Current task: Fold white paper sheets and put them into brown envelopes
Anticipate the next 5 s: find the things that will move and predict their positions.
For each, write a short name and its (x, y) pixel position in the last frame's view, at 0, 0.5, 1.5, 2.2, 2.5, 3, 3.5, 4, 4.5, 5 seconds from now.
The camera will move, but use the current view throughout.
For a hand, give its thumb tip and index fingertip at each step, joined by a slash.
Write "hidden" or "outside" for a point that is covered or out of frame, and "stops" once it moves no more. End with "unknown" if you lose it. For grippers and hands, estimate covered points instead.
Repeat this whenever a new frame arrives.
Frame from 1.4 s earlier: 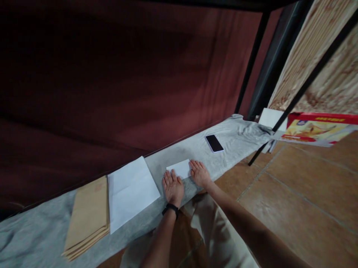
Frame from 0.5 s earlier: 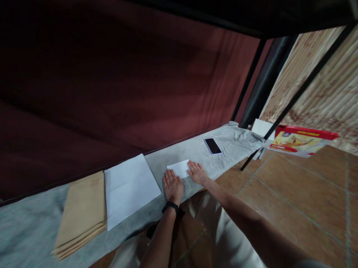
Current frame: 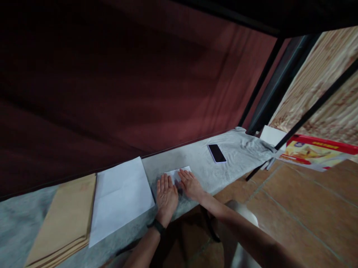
folded white paper: (178, 178) (177, 179) (181, 168) (178, 175) (179, 178) stops
left hand: (173, 187)/(171, 177) (174, 185)/(169, 175) (159, 175)/(159, 172) (169, 177)/(165, 167) (169, 176)/(168, 167) (182, 188)/(183, 177) (177, 188)/(172, 177) (177, 188)/(173, 176) (175, 194)/(180, 185) (173, 195)/(175, 188)
right hand: (181, 183)/(179, 173) (186, 180)/(185, 170) (185, 172)/(180, 171) (189, 171)/(188, 167) (192, 176)/(189, 170) (179, 182)/(174, 175) (185, 180)/(183, 170) (186, 178)/(183, 168) (184, 183)/(181, 173) (183, 181)/(179, 172)

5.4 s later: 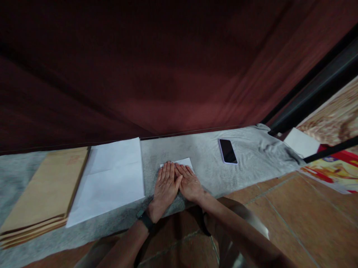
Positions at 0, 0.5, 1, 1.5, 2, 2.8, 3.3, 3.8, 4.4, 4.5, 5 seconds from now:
left hand: (180, 178)/(174, 165) (172, 179)/(165, 166) (170, 180)/(165, 167) (169, 181)/(164, 167) (166, 182)/(161, 169) (190, 200)/(185, 181) (190, 201)/(185, 179) (173, 189)/(172, 175) (165, 173)/(167, 172) (164, 168)/(164, 165) (163, 167)/(163, 159)
right hand: (178, 180)/(174, 168) (187, 175)/(188, 163) (183, 180)/(180, 166) (185, 180)/(183, 168) (190, 177)/(189, 165) (182, 182)/(179, 168) (189, 178)/(187, 166) (192, 175)/(191, 164) (191, 169)/(187, 169) (193, 163)/(192, 167) (192, 165)/(191, 155)

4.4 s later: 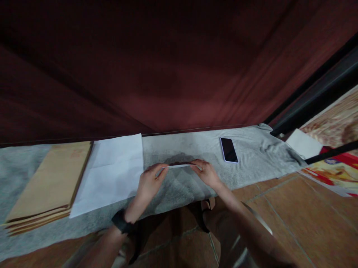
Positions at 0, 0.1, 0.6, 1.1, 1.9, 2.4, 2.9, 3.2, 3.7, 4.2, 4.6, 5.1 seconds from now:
left hand: (166, 169)/(168, 168) (165, 164)/(165, 161) (164, 164)/(165, 155) (183, 177)/(176, 163) (171, 178)/(167, 163) (177, 184)/(177, 169) (174, 182)/(177, 168) (172, 182)/(177, 169) (175, 185)/(177, 168) (171, 182)/(168, 167) (175, 176)/(175, 162) (169, 176)/(168, 162)
right hand: (192, 166)/(188, 166) (194, 160)/(192, 164) (192, 162)/(192, 153) (178, 176)/(176, 165) (192, 171)/(191, 159) (186, 177)/(183, 166) (160, 203)/(152, 198) (164, 200)/(156, 195) (177, 184)/(167, 178) (185, 176)/(184, 164) (185, 170)/(183, 160) (188, 171)/(187, 160)

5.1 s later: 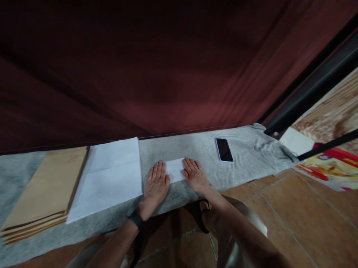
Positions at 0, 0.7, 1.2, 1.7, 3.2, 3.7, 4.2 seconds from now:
left hand: (166, 178)/(165, 165) (162, 168)/(163, 168) (160, 178)/(167, 178) (162, 179)/(170, 172) (173, 185)/(172, 170) (173, 188)/(166, 171) (174, 187)/(169, 172)
right hand: (184, 172)/(183, 161) (186, 161)/(179, 160) (190, 171)/(185, 173) (174, 178)/(171, 167) (179, 179)/(177, 167) (187, 173)/(186, 162) (177, 181)/(173, 170)

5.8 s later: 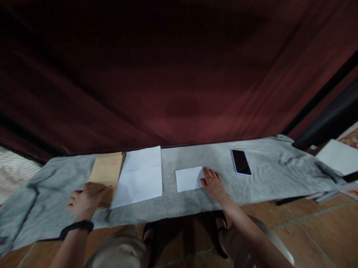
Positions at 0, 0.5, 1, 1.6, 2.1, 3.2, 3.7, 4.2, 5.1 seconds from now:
brown envelope: (104, 177) hidden hidden (169, 160) (180, 166) (185, 179) (188, 195) (191, 194) (161, 181)
right hand: (203, 180)/(202, 170) (204, 181)/(203, 171) (187, 176)/(185, 170) (186, 170)/(184, 169) (199, 167)/(196, 165) (206, 173)/(204, 174) (210, 200)/(201, 198) (212, 194)/(210, 194) (199, 180)/(203, 174)

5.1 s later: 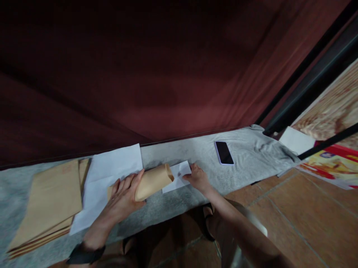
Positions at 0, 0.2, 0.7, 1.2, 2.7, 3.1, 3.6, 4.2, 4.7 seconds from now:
folded white paper: (178, 176) (179, 176) (187, 158) (182, 167) (183, 168) (183, 168) (184, 167) (194, 164) hidden
brown envelope: (142, 186) (142, 186) (141, 185) (141, 184) (157, 182) (157, 180) (157, 180) (168, 163) (165, 165)
left hand: (141, 199)/(142, 171) (141, 199)/(142, 172) (141, 199)/(141, 171) (142, 196)/(141, 169) (156, 193)/(158, 169) (157, 192)/(158, 168) (157, 191)/(158, 168) (164, 178)/(158, 175) (174, 181)/(172, 177)
right hand: (185, 177)/(189, 171) (187, 175)/(190, 173) (198, 160)/(202, 160) (194, 166)/(194, 169) (179, 176)/(180, 181) (181, 176)/(180, 177) (183, 175)/(183, 167) (186, 170)/(186, 169) (182, 174)/(181, 173)

